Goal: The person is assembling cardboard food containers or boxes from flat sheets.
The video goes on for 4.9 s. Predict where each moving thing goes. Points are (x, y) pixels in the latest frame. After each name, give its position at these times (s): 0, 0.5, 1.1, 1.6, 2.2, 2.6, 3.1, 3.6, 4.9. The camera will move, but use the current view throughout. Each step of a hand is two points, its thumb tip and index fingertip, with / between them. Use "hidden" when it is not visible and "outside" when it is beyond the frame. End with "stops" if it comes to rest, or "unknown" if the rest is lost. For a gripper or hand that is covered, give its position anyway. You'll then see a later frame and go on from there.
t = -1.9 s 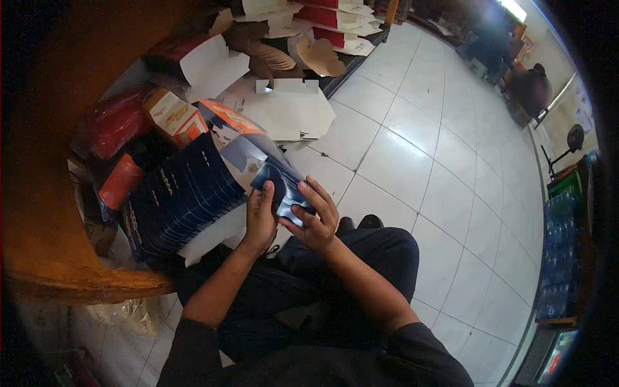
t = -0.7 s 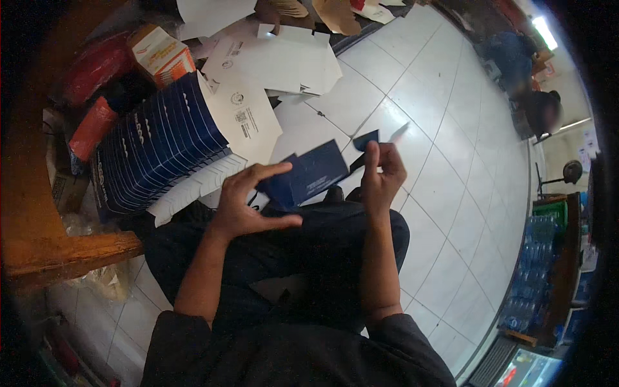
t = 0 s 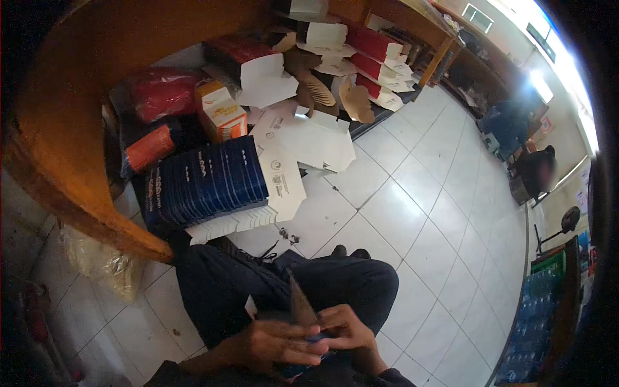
navy blue cardboard food box: (295, 319) (283, 324) (292, 289) (275, 280) (283, 273) (271, 274) (274, 274) (340, 265) (323, 243)
left hand: (302, 367)/(315, 353) (280, 349)/(227, 296) (289, 322)/(270, 310) (260, 314)/(254, 295) (244, 298)/(252, 279) (262, 302)/(264, 272) (274, 301)/(271, 253) (303, 274)/(297, 250) (313, 256)/(321, 241)
right hand: (317, 344)/(308, 328) (305, 330)/(318, 312) (317, 277)/(321, 253) (277, 291)/(290, 271) (285, 312)/(300, 304) (287, 305)/(285, 289) (291, 298)/(288, 283) (346, 276)/(349, 274) (321, 254)/(329, 253)

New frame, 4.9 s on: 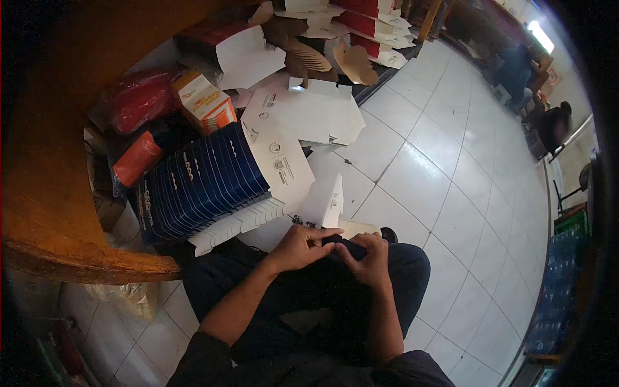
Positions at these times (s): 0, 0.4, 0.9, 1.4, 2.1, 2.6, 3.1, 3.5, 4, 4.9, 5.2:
navy blue cardboard food box: (340, 235) (337, 218) (303, 132) (264, 155) (270, 154) (264, 153) (265, 154) (268, 151) (260, 153) stops
left hand: (331, 249)/(338, 230) (337, 255)/(301, 195) (244, 146)/(230, 124) unknown
right hand: (340, 246)/(349, 243) (348, 245)/(354, 229) (289, 151)/(286, 161) (282, 136)/(281, 138) (272, 135)/(278, 121) (293, 132)/(275, 132) (260, 121)/(253, 127) (256, 134)/(256, 124) (254, 143)/(253, 124) (284, 165)/(287, 160) (347, 145)/(346, 142)

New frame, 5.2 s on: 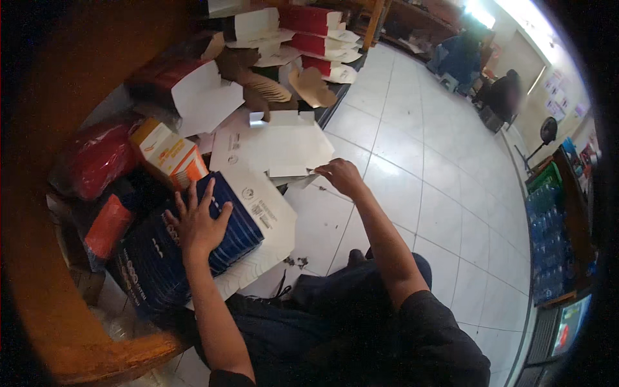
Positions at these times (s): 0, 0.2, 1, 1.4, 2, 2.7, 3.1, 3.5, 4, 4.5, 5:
navy blue cardboard food box: (276, 145) (278, 145) (273, 138) (286, 124) (287, 129) (339, 171) (347, 173) (326, 205) (342, 194) (377, 228) (370, 245)
right hand: (321, 173)/(318, 169) (320, 167)/(317, 165) (332, 140)/(334, 136) (331, 141)/(333, 133) (348, 172)/(372, 156) (432, 168)/(398, 149) (354, 248)/(346, 243) (331, 257)/(330, 233) (342, 244)/(355, 206) (387, 230)/(395, 188) (384, 214)/(390, 208)

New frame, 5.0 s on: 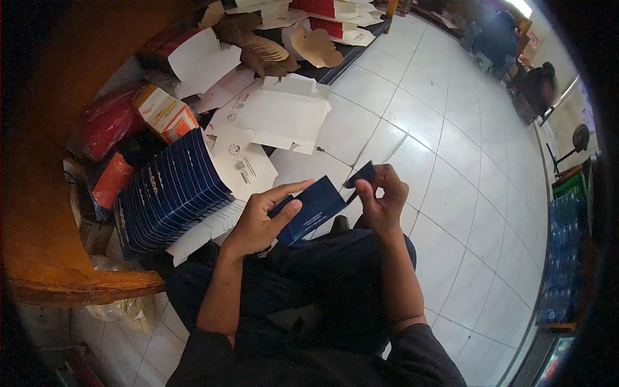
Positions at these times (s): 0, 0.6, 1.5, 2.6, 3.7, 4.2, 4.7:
navy blue cardboard food box: (314, 206) (326, 202) (331, 166) (318, 196) (338, 190) (320, 197) (316, 203)
left hand: (304, 204)/(307, 177) (298, 211)/(262, 158) (297, 209)/(272, 168) (312, 233)/(318, 204) (295, 216)/(284, 196) (298, 211)/(291, 172) (305, 211)/(297, 188)
right hand: (350, 176)/(363, 171) (327, 207)/(328, 187) (379, 173)/(373, 163) (333, 227)/(332, 208) (354, 212)/(366, 202) (338, 223)/(353, 205) (328, 225)/(340, 210)

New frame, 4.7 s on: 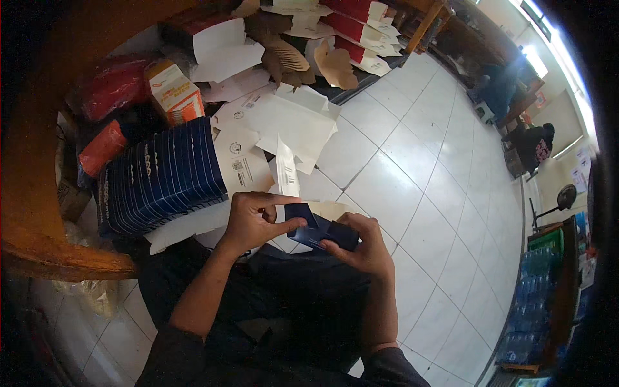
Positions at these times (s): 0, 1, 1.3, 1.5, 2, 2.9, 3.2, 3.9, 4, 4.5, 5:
navy blue cardboard food box: (311, 221) (289, 176) (292, 116) (250, 145) (242, 153) (239, 161) (243, 160) stops
left hand: (301, 227)/(298, 202) (292, 219)/(245, 167) (220, 140)/(208, 104) (211, 154)/(197, 127) unknown
right hand: (322, 244)/(336, 232) (310, 252)/(320, 212) (296, 160)/(284, 157) (248, 158)/(242, 159) (240, 129)/(244, 114) (229, 137)/(225, 131) (234, 143)/(229, 133) (234, 140)/(226, 131) (228, 140)/(223, 131) (228, 139)/(222, 132) (223, 137)/(218, 131)

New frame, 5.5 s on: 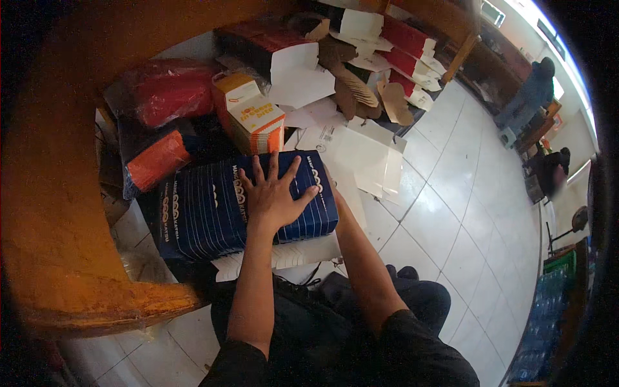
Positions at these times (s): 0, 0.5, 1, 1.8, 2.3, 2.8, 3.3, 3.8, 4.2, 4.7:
left hand: (316, 191)/(295, 158) (316, 190)/(293, 157) (314, 187)/(294, 157) (308, 176)/(284, 149) (301, 178)/(281, 153) (342, 361)/(336, 338) outside/(389, 367) unknown
right hand: (312, 167)/(299, 162) (315, 165)/(300, 164) (327, 179)/(317, 177) (322, 186)/(329, 168) (359, 293)/(366, 283) (422, 346)/(429, 344) (405, 355)/(419, 349) (398, 354)/(415, 352) (426, 22)/outside unknown

